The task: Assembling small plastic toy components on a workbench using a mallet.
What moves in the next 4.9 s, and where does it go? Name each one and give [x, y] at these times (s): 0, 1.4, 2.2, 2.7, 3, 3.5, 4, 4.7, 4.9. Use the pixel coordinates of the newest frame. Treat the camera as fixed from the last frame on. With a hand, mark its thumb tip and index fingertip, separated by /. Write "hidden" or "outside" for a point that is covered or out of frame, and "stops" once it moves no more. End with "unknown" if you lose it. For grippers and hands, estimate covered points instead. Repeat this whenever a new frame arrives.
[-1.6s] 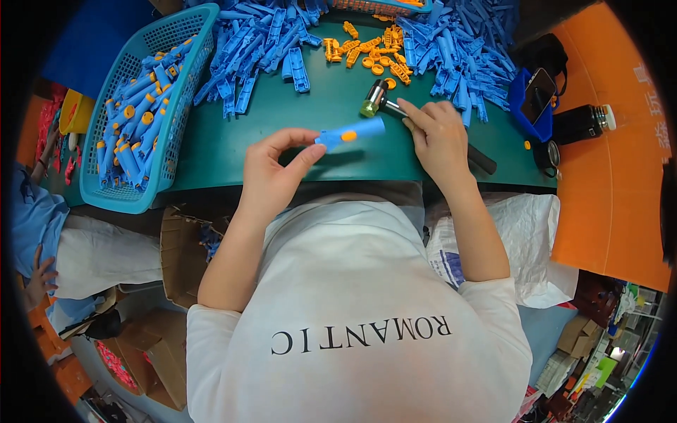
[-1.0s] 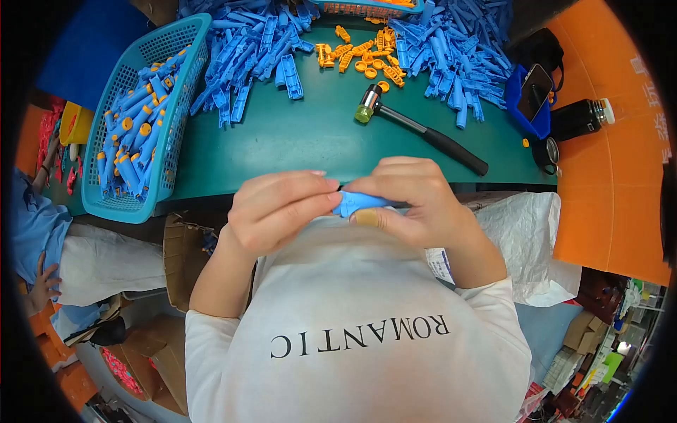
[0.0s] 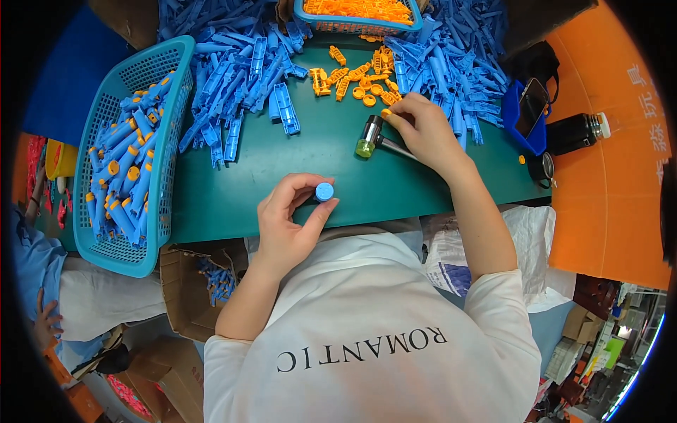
mallet with black handle: [421, 159] [421, 159] [416, 204] [440, 158] [435, 155] stops
blue toy tube with orange button: [324, 194] hidden [317, 202] [229, 168] hidden hidden hidden hidden hidden
round orange end cap: [386, 113] [325, 193] [273, 173] [240, 161] hidden hidden hidden hidden hidden
open blue half shell: hidden hidden hidden hidden hidden [301, 163] [315, 201] stops
open blue half shell: [287, 108] [287, 108] [287, 108] [287, 108] [287, 108] [322, 150] [311, 131] stops
ribbed orange insert: hidden hidden hidden hidden hidden hidden [342, 135] [353, 181] [356, 181]
right hand: [387, 119]/[391, 114] [335, 207]/[330, 188] [405, 208]/[373, 172] [428, 168]/[414, 138] [421, 152]/[412, 130] [338, 94]/[336, 81] [360, 142]/[353, 134] [368, 185]/[360, 173] [372, 190]/[364, 181]

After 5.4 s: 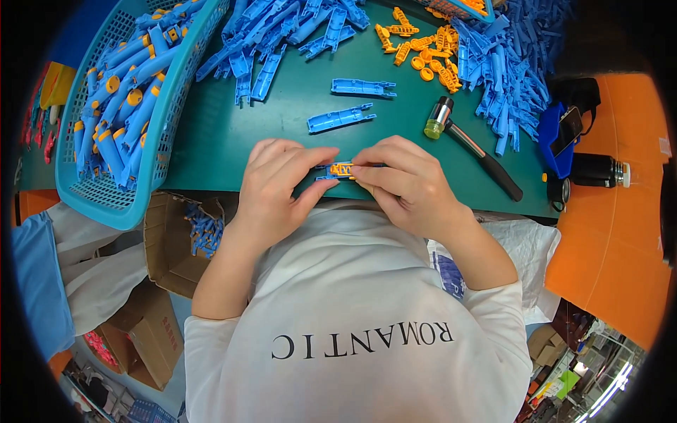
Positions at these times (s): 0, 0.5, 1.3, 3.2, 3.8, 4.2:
open blue half shell: [343, 171] [343, 172] [345, 169] [368, 157] [367, 162] [362, 166]
ribbed orange insert: [343, 169] [343, 170] [343, 169] [365, 157] [360, 162] [350, 162]
rounded blue cover shell: hidden hidden hidden [467, 95] [479, 101] [364, 159]
left hand: [330, 181]/[333, 155] [329, 181]/[336, 165] [328, 180]/[331, 171] [348, 168]/[354, 156] [348, 173]/[356, 144] [347, 171]/[356, 133]
right hand: [363, 180]/[355, 172] [357, 180]/[351, 173] [382, 182]/[367, 158] [475, 107]/[476, 94] [481, 120]/[482, 104] [394, 171]/[382, 155]

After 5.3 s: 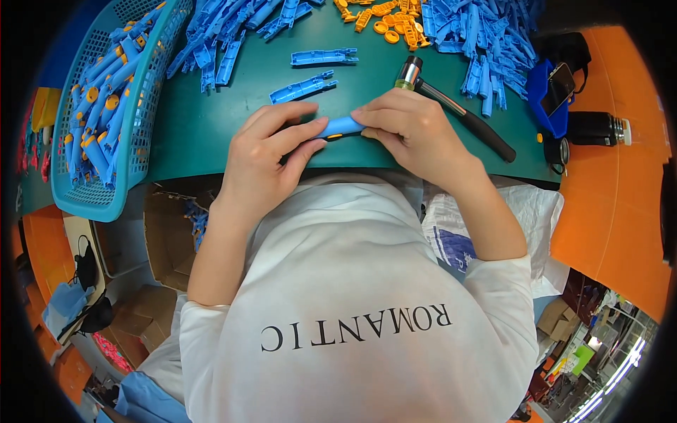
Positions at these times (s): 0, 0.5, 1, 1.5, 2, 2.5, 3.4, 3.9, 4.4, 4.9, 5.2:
mallet with black handle: [460, 111] [459, 111] [429, 150] [454, 115] [453, 109] stops
round orange end cap: [391, 37] [391, 37] [391, 37] [391, 37] [391, 37] [391, 37] [391, 37] [383, 38] [344, 150] [354, 134] [361, 124]
open blue half shell: [338, 133] [344, 118] [334, 122] [358, 139] [353, 175] [377, 229] [335, 154] [317, 132] [325, 126] [315, 120] [314, 117]
ribbed orange insert: [334, 136] [341, 123] [338, 124] [358, 139] hidden hidden hidden hidden hidden hidden hidden
rounded blue cover shell: [340, 125] [346, 110] [333, 115] [360, 131] [353, 170] [378, 222] [340, 150] [320, 129] [327, 122] [316, 115] [314, 112]
left hand: [319, 143]/[323, 123] [323, 133]/[331, 114] [314, 138]/[324, 116] [325, 149]/[315, 134] [339, 176]/[332, 169] [344, 238]/[342, 222] [326, 158]/[332, 120] [332, 138]/[331, 110] [335, 136]/[330, 108] [328, 131]/[325, 105] [327, 132]/[325, 106]
right hand: [367, 134]/[355, 118] [446, 106]/[440, 80] [406, 144]/[386, 109] [432, 105]/[426, 80] [361, 178]/[349, 154] [364, 241]/[357, 217] [334, 165]/[339, 136] [384, 45]/[389, 42] [348, 118]/[345, 113] [365, 188]/[364, 177] [303, 166]/[299, 151]

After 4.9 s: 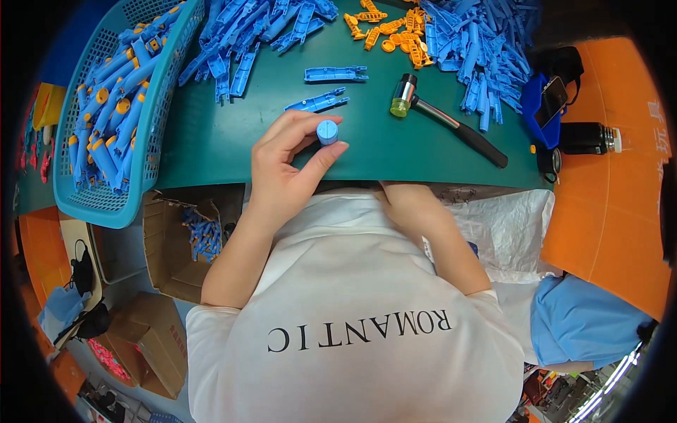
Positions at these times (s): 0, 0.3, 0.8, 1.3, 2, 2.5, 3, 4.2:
mallet with black handle: [453, 124] [453, 124] [453, 124] [453, 124] [453, 124] [453, 124] [453, 124] [474, 137]
round orange end cap: [363, 148] [370, 139] [382, 123] [377, 129] [336, 156] [341, 154] [339, 154] [290, 156]
open blue half shell: [327, 134] [327, 131] [330, 137] [337, 150] [329, 163] [330, 160] [328, 159] [274, 160]
rounded blue cover shell: [328, 130] [326, 127] [331, 133] [338, 146] [329, 159] [330, 157] [328, 156] [274, 156]
left hand: [339, 145]/[337, 120] [338, 146]/[337, 122] [341, 149]/[339, 125] [346, 164]/[350, 131] [341, 168]/[337, 142] [345, 171]/[340, 142] [341, 169]/[338, 141] [286, 141]/[269, 114]
right hand: [368, 199]/[366, 188] [308, 177]/[304, 162] [379, 138]/[378, 125] [381, 143]/[384, 122] [341, 173]/[345, 148] [344, 170]/[345, 146] [346, 173]/[348, 133] [444, 136]/[445, 106]

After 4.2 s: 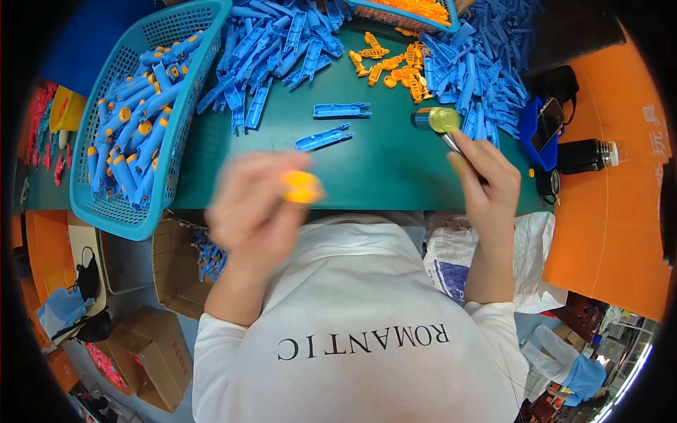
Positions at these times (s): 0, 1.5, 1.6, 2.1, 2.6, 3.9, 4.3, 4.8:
mallet with black handle: [471, 167] [452, 159] stops
open blue half shell: [323, 139] [345, 165] stops
left hand: [296, 173]/[282, 148] outside outside [311, 293]/[319, 250] [339, 283]/[354, 254] [457, 279]/[451, 268] [328, 130]/[331, 118] [338, 99]/[348, 88]
right hand: [443, 167]/[443, 139] [344, 151]/[344, 128] [321, 138]/[319, 109] [343, 128]/[344, 119] [584, 407]/[552, 406] [528, 353]/[517, 342] [425, 128]/[424, 119] [353, 96]/[345, 86]

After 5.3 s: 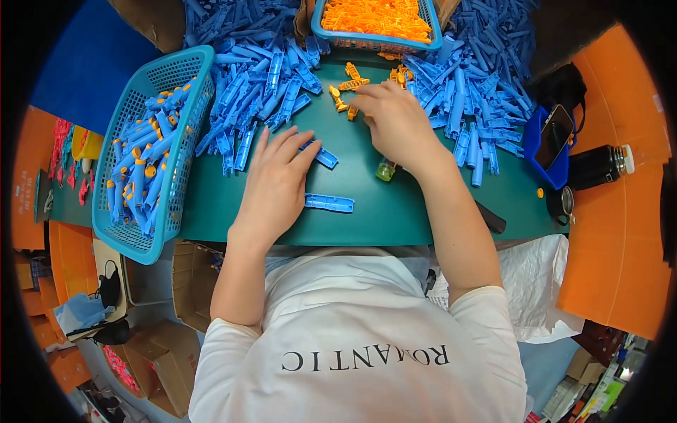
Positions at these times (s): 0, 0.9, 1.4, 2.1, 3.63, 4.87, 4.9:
open blue half shell: [328, 203] [330, 216] [329, 215] [327, 215] [324, 214] [350, 209] [350, 208]
open blue half shell: [318, 153] [330, 183] stops
ribbed orange insert: [353, 110] [356, 150] [356, 144] [356, 157] [328, 214] [350, 209] [349, 208]
left hand: [296, 167]/[315, 141] [314, 229]/[313, 222] [319, 227]/[314, 212] [317, 230]/[314, 207] [317, 222]/[314, 194] [339, 222]/[344, 212] [338, 224]/[342, 213]
right hand: [372, 112]/[360, 100] [368, 150]/[364, 137] [364, 147]/[362, 135] [370, 167]/[359, 151] [343, 222]/[331, 212] [478, 153]/[473, 133] [480, 158]/[471, 136]

